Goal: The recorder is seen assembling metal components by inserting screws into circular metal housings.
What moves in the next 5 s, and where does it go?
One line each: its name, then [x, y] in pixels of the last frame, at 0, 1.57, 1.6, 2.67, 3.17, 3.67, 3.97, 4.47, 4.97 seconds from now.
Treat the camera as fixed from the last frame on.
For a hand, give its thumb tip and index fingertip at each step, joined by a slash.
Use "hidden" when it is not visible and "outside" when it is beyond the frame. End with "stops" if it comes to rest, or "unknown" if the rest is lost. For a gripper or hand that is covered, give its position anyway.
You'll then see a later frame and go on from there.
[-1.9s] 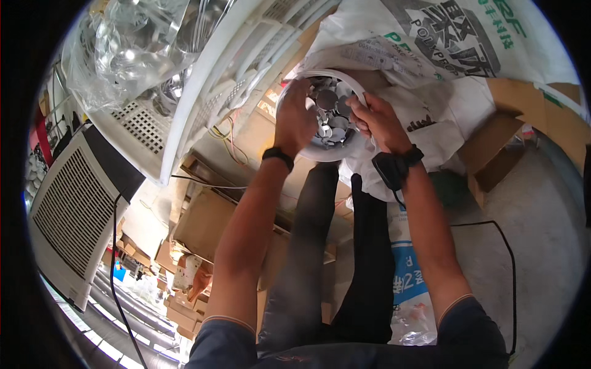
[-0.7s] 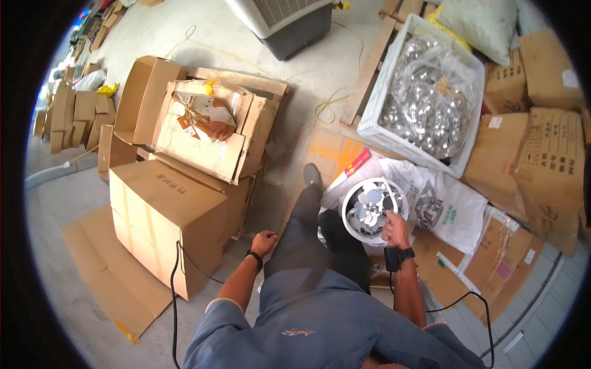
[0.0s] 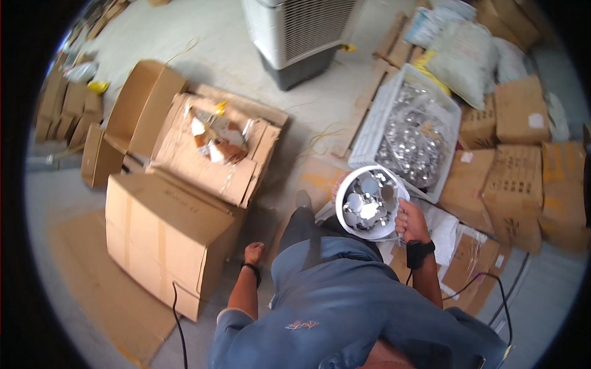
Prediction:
white and orange plastic bucket: [371, 203] [425, 78] [425, 76] [418, 19] [409, 11] [411, 9] outside outside hidden
pile of silver metal discs: [369, 201] [425, 78] [425, 76] [418, 19] [411, 11] hidden hidden hidden hidden
left hand: [262, 244]/[264, 244] [279, 128]/[276, 129] [282, 124]/[279, 124] [335, 42]/[332, 45] [351, 13]/[348, 15] outside outside outside outside
right hand: [401, 199]/[404, 210] [449, 79]/[452, 87] [449, 77]/[452, 84] [429, 19]/[432, 22] [425, 11]/[429, 12] [419, 9]/[417, 10] outside outside outside

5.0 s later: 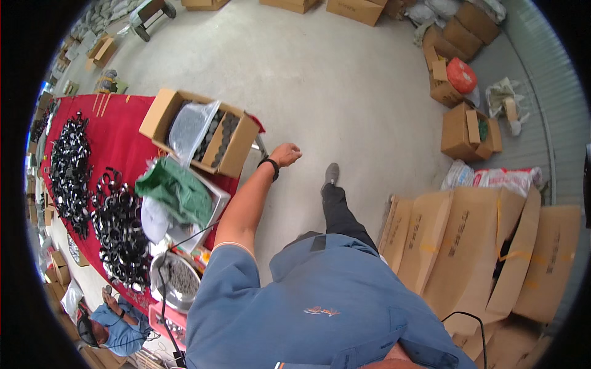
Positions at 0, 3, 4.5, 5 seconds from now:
left hand: [301, 154]/[299, 154] [136, 78]/[138, 76] [94, 84]/[93, 85] [82, 82]/[82, 82]

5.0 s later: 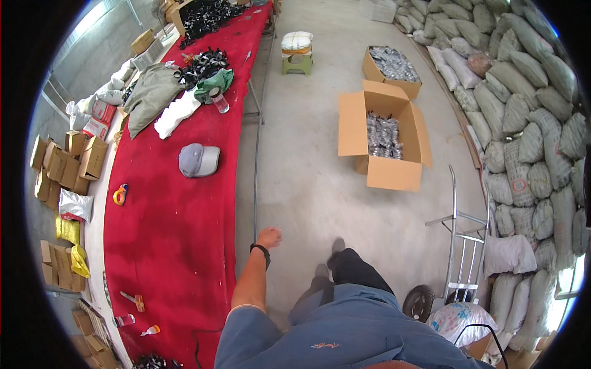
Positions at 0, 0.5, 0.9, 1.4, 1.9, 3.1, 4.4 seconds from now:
white and orange plastic bucket: hidden [386, 231] [392, 153] [331, 36] [281, 17] [235, 31] [236, 32]
pile of silver metal discs: hidden [387, 231] [391, 153] [330, 36] [279, 18] [229, 31] [226, 34]
left hand: [279, 232]/[280, 232] [264, 168]/[264, 169] [258, 153]/[260, 156] [286, 75]/[287, 86] [263, 42]/[274, 41] [240, 37]/[246, 43] [241, 32]/[246, 35]

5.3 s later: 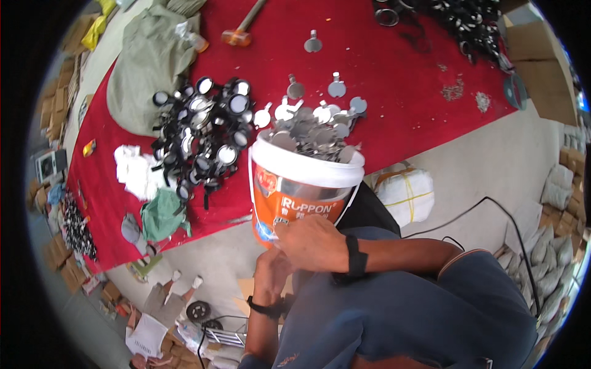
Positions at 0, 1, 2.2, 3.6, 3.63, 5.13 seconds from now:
white and orange plastic bucket: [303, 192] [301, 198] [295, 202] [315, 232] [316, 234] [324, 189]
pile of silver metal discs: [311, 131] [306, 130] [304, 124] [310, 105] stops
left hand: [272, 243]/[287, 239] [276, 250]/[291, 247] [265, 258]/[282, 254] [279, 252]/[288, 233] [280, 252]/[288, 232] [345, 230]/[334, 234]
right hand: [282, 247]/[289, 237] [291, 256]/[298, 246] [281, 251]/[287, 241] [322, 317]/[310, 304] [324, 319]/[311, 306] [336, 211]/[333, 206]

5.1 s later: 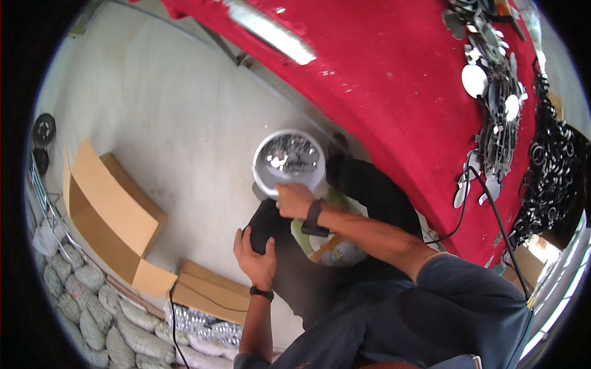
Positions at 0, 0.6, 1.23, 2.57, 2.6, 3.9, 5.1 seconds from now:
pile of silver metal discs: [492, 101] [492, 101] [492, 101] [492, 101] [492, 101] [488, 106] [442, 100]
left hand: [270, 241]/[248, 229] [265, 205]/[244, 193] [440, 158]/[446, 122] [470, 162]/[464, 131] [473, 164]/[469, 133] [503, 100]/[483, 39] [467, 49]/[447, 24]
right hand: [279, 204]/[280, 194] [344, 261]/[332, 245] [475, 245]/[477, 239] [467, 249]/[470, 251] [467, 250]/[469, 251] [502, 245]/[498, 233] [482, 60]/[470, 53]

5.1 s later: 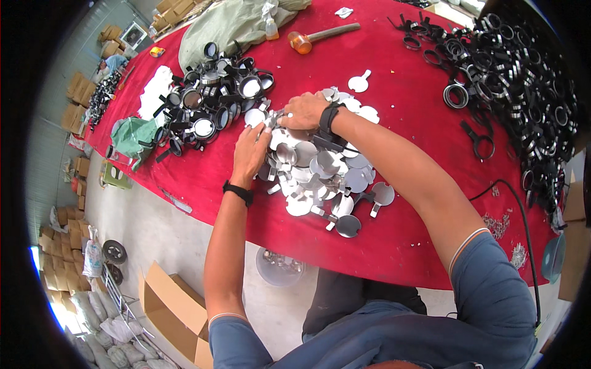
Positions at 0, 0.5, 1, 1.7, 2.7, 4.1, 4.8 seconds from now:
pile of silver metal discs: [319, 161] [325, 174] [336, 174] [331, 176] [348, 182] stops
black ring housing with handle: [482, 147] [482, 147] [482, 147] [482, 147] [487, 189] [472, 219] hidden
silver metal disc with tab: hidden hidden hidden hidden hidden [440, 240] [467, 258]
left hand: [268, 131]/[262, 124] [288, 150]/[286, 138] [278, 111]/[270, 99] [308, 137]/[305, 130] [275, 138]/[276, 133] [435, 232]/[437, 229] [462, 212]/[464, 197]
right hand: [282, 123]/[294, 117] [308, 140]/[315, 130] [341, 86]/[351, 85] [329, 138]/[339, 127] [484, 167]/[482, 173] [457, 244]/[459, 224] [470, 272]/[474, 266]

